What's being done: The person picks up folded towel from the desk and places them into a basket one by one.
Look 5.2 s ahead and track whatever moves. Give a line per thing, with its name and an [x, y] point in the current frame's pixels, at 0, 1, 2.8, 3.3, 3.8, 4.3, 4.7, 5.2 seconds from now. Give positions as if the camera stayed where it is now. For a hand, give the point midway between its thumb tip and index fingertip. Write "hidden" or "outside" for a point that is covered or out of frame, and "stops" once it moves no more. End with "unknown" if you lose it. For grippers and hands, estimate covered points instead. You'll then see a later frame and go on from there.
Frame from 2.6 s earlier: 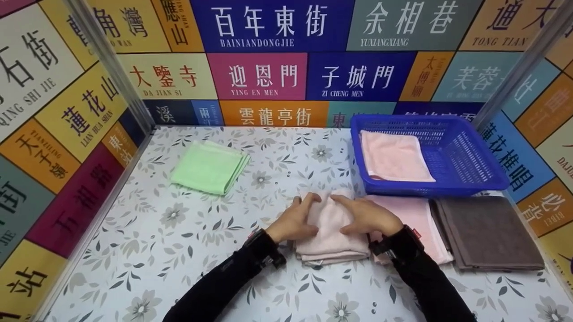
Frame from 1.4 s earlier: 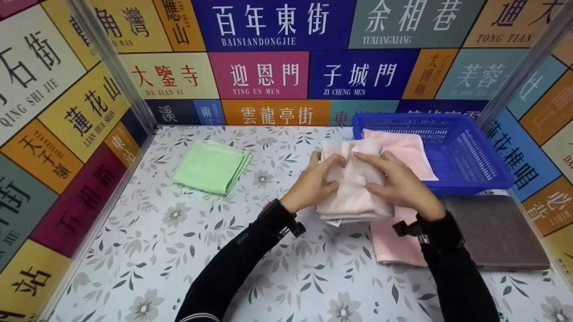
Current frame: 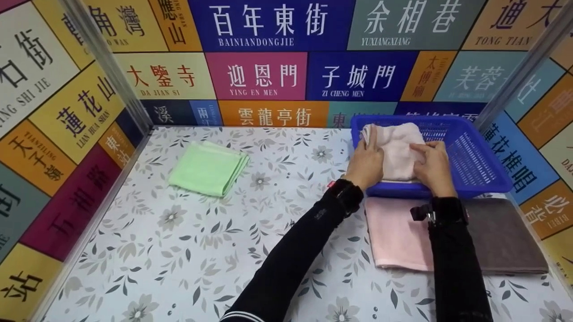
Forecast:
pale beige folded towel: [395, 152] [391, 154] [389, 154] [345, 151] [310, 153] [290, 154] [284, 155] [284, 155]
blue plastic basket: [430, 156] [430, 156] [419, 156] [373, 155] [336, 155] [317, 156] stops
right hand: [421, 150] [410, 156] [493, 163] [446, 157] [405, 156] [384, 156] [384, 156] [411, 210]

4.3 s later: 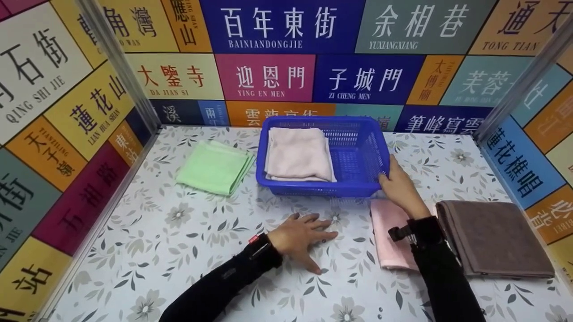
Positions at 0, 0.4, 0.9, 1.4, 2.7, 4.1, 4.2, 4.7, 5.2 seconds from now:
pink folded towel: [394, 236] [394, 236] [410, 235] [381, 236] [346, 241] [356, 159] [357, 154] [357, 149] [350, 157]
right hand: [390, 158] [390, 158] [416, 212] [385, 214] [357, 216] [376, 134] [377, 130] [374, 140] [366, 161]

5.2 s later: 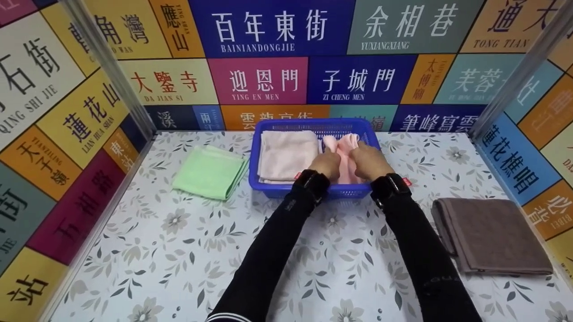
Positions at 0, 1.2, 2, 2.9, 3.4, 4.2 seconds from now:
brown folded towel: [492, 236] [492, 236] [492, 236] [486, 235] [462, 231] [363, 233]
left hand: [339, 163] [339, 171] [340, 184] stops
right hand: [361, 162] [358, 164] [371, 164] [500, 207] [471, 208] [373, 206]

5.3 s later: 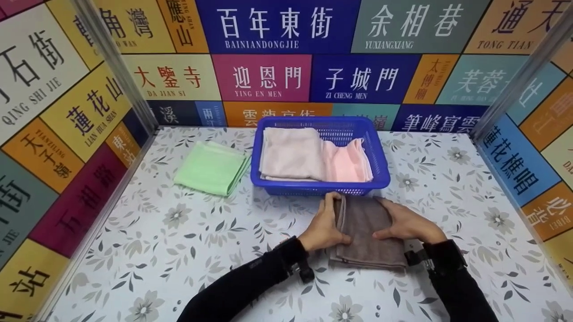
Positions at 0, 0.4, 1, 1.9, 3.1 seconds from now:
brown folded towel: [368, 232] [367, 232] [374, 227] [370, 187] [347, 156]
left hand: [352, 215] [356, 221] [360, 221] [356, 183] [340, 149]
right hand: [378, 210] [377, 211] [386, 206] [386, 169] [359, 154]

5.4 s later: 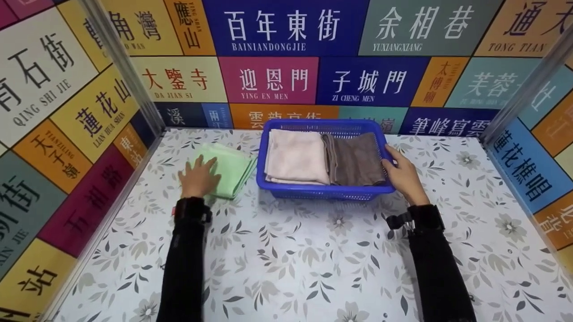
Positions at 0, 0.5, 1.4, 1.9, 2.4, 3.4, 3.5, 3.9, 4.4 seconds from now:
light green folded towel: [221, 172] [219, 180] [227, 229] [270, 233] [327, 239] [334, 238] stops
left hand: [229, 159] [217, 176] [220, 225] [263, 228] [315, 232] [325, 232] [325, 233] stops
right hand: [391, 147] [389, 148] [391, 148] [391, 148] [390, 148] [363, 216] [351, 221] [341, 224] [345, 225]

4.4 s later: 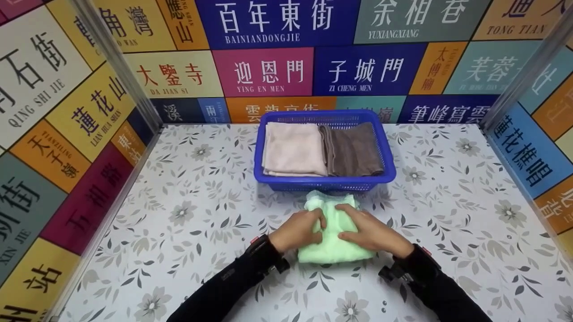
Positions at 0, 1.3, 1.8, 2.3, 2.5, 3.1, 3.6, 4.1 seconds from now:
light green folded towel: [334, 229] [356, 175] [353, 148] [353, 143] [350, 146] [348, 148] [347, 149] hidden
left hand: [326, 228] [350, 174] [349, 145] [338, 138] [336, 143] [344, 149] [345, 152] unknown
right hand: [344, 216] [367, 172] [368, 144] [371, 137] [370, 140] [368, 145] [364, 148] unknown

